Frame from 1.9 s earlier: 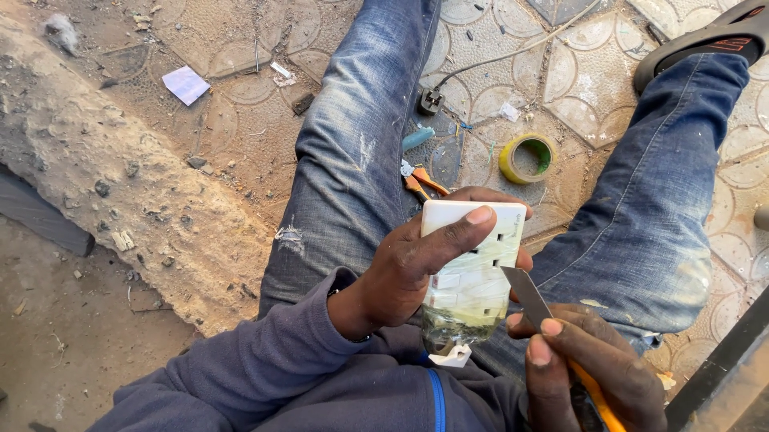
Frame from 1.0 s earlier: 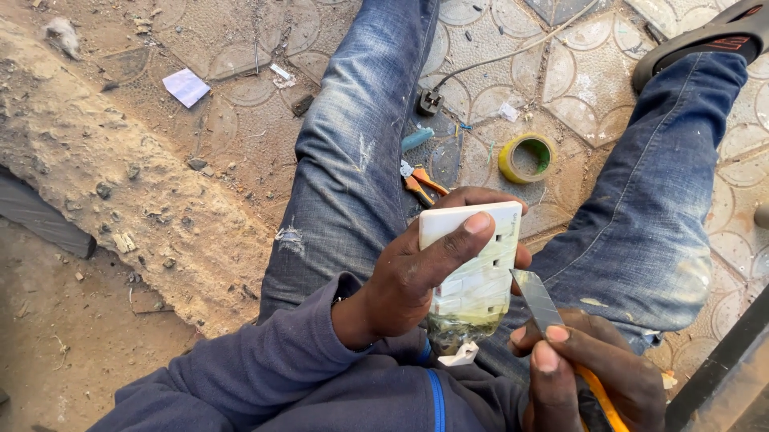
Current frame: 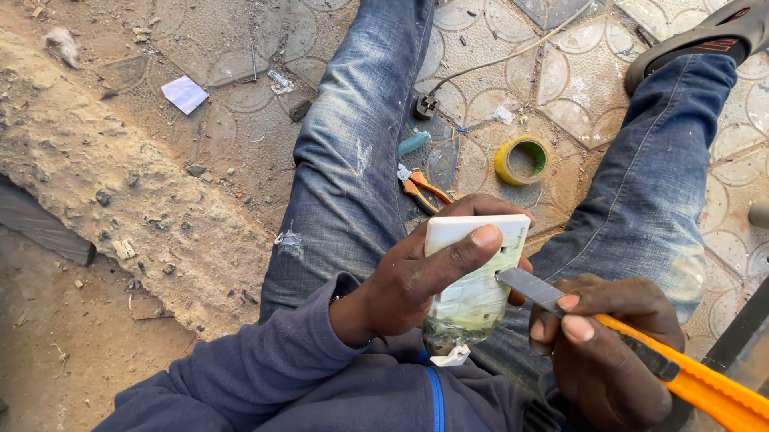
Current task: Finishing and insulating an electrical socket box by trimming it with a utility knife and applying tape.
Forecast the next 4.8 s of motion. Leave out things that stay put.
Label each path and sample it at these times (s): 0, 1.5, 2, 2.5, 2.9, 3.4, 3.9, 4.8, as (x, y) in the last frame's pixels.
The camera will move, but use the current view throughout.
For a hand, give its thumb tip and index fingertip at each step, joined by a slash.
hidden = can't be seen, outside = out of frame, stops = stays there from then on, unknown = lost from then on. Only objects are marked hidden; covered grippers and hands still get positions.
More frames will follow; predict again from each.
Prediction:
white taped electrical socket box: (471, 283) (446, 238) (447, 237) (466, 264) (464, 262) (469, 265) (461, 259) (465, 264)
orange utility knife: (649, 353) (660, 331) (652, 332) (652, 332) (668, 333) (657, 332) (663, 336) (591, 354)
left hand: (486, 239)/(520, 218) (437, 182)/(492, 183) (439, 183)/(495, 184) (474, 216)/(523, 219) (473, 216)/(518, 223) (479, 222)/(528, 217) (470, 214)/(515, 211) (476, 219)/(513, 199)
right hand: (579, 330)/(581, 307) (589, 265)/(603, 244) (583, 268)/(595, 247) (584, 271)/(592, 249) (608, 267)/(620, 248) (592, 267)/(604, 246) (597, 269)/(608, 248) (528, 298)/(548, 279)

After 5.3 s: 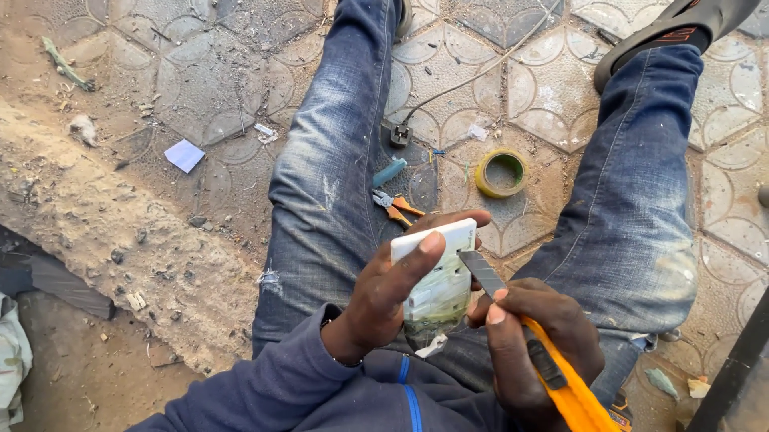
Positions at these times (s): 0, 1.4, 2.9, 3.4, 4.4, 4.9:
white taped electrical socket box: (436, 282) (420, 296) (422, 298) (424, 294) (417, 294) (417, 296)
orange utility knife: (552, 364) (566, 372) (568, 378) (581, 375) (559, 369) (550, 376)
left hand: (433, 243)/(483, 219) (402, 282)/(482, 234) (409, 288)/(481, 240) (417, 296)/(480, 238) (403, 278)/(470, 229) (404, 279)/(473, 231)
right hand: (497, 317)/(504, 301) (534, 359)/(503, 329) (545, 356)/(506, 336) (544, 347)/(505, 333) (536, 350)/(532, 310) (521, 349)/(527, 317)

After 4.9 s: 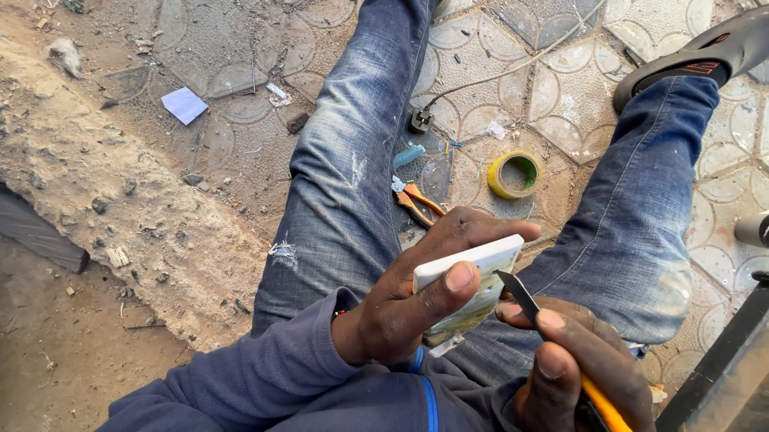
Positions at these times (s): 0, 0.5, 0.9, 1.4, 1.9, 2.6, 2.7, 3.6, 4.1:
white taped electrical socket box: (467, 292) (467, 293) (467, 291) (466, 284) (469, 291) (458, 294) (461, 293) (478, 303) (492, 296)
orange utility knife: (585, 384) (591, 371) (588, 376) (594, 389) (570, 381) (549, 392) (563, 377) (613, 411) (663, 382)
left hand: (465, 274)/(527, 232) (469, 276)/(526, 233) (466, 276)/(523, 228) (464, 264)/(518, 221) (468, 274)/(524, 229) (464, 239)/(522, 241) (464, 239)/(522, 240) (486, 268)/(531, 247) (508, 266)/(541, 245)
right hand: (557, 354)/(563, 324) (578, 343)/(572, 317) (566, 341)/(564, 315) (584, 364)/(597, 331) (551, 348)/(548, 308) (499, 337)/(505, 318) (516, 337)/(513, 318) (546, 333)/(548, 318) (608, 317)/(589, 297)

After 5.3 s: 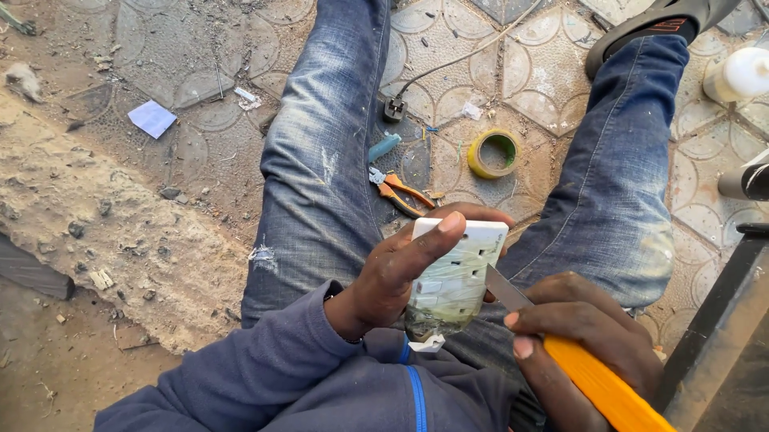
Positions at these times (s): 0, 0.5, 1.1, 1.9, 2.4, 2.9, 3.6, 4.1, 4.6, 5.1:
orange utility knife: (583, 367) (586, 361) (624, 355) (633, 339) (591, 356) (537, 367) (531, 361) (533, 359) (541, 359) (540, 359)
left hand: (449, 220)/(502, 221) (451, 226)/(505, 225) (451, 230)/(501, 225) (463, 259)/(509, 244) (443, 233)/(499, 223) (447, 220)/(497, 220) (451, 226)/(493, 216) (452, 227)/(493, 216) (453, 227)/(494, 213) (456, 233)/(493, 217)
right hand: (518, 352)/(511, 327) (516, 340)/(509, 316) (547, 332)/(531, 308) (554, 330)/(537, 322) (544, 358)/(548, 291) (501, 321)/(511, 303) (498, 319)/(506, 290) (500, 322)/(505, 293) (507, 321)/(513, 296) (508, 313)/(509, 292)

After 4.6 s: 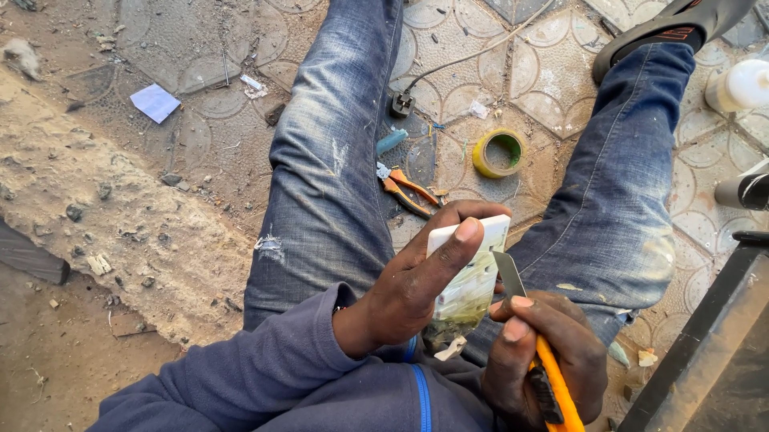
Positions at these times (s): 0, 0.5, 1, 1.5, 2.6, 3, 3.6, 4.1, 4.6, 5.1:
white taped electrical socket box: (465, 281) (463, 284) (455, 284) (457, 284) (457, 286) (458, 286) (458, 282) (458, 285) (459, 279) (440, 277)
orange utility knife: (546, 365) (545, 365) (553, 367) (592, 366) (588, 357) (583, 361) (571, 363) (569, 369) (583, 362) (612, 356)
left hand: (466, 230)/(506, 216) (469, 236)/(504, 220) (458, 223)/(505, 224) (460, 223)/(506, 221) (457, 227)/(504, 224) (458, 230)/(506, 226) (458, 237)/(495, 220) (452, 229)/(498, 221) (454, 231)/(497, 218) (439, 217)/(495, 221)
right hand: (512, 325)/(519, 300) (514, 317)/(515, 296) (500, 321)/(497, 301) (532, 325)/(529, 309) (526, 324)/(517, 302) (519, 325)/(512, 304) (527, 315)/(512, 297) (529, 329)/(518, 311) (542, 325)/(526, 290) (573, 310)/(594, 265)

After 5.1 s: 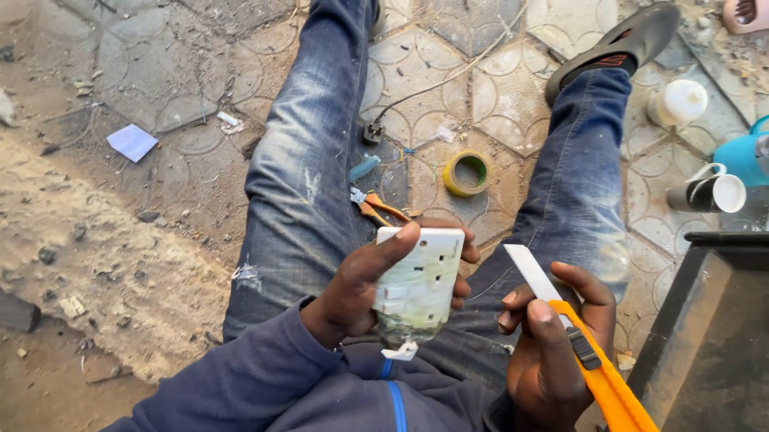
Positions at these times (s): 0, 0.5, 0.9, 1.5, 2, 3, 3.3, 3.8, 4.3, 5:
white taped electrical socket box: (416, 286) (438, 307) (434, 296) (421, 284) (417, 278) (402, 280) (401, 279) (405, 277) (406, 278) (415, 279)
orange utility knife: (583, 350) (542, 348) (610, 366) (597, 359) (537, 331) (473, 361) (473, 356) (478, 355) (476, 357) (485, 363)
left hand: (410, 229)/(464, 230) (440, 262)/(501, 263) (430, 243)/(492, 245) (413, 223)/(469, 220) (411, 223)/(434, 243) (417, 261)/(402, 235) (418, 258)/(400, 235) (416, 263)/(400, 229) (416, 258)/(398, 232) (434, 261)/(413, 235)
right hand: (543, 309)/(559, 265) (506, 304)/(525, 274) (543, 305)/(544, 283) (538, 320)/(550, 277) (496, 278)/(472, 266) (415, 307)/(423, 299) (417, 304)/(427, 294) (422, 301)/(429, 297) (419, 303)/(427, 293) (429, 305)/(435, 300)

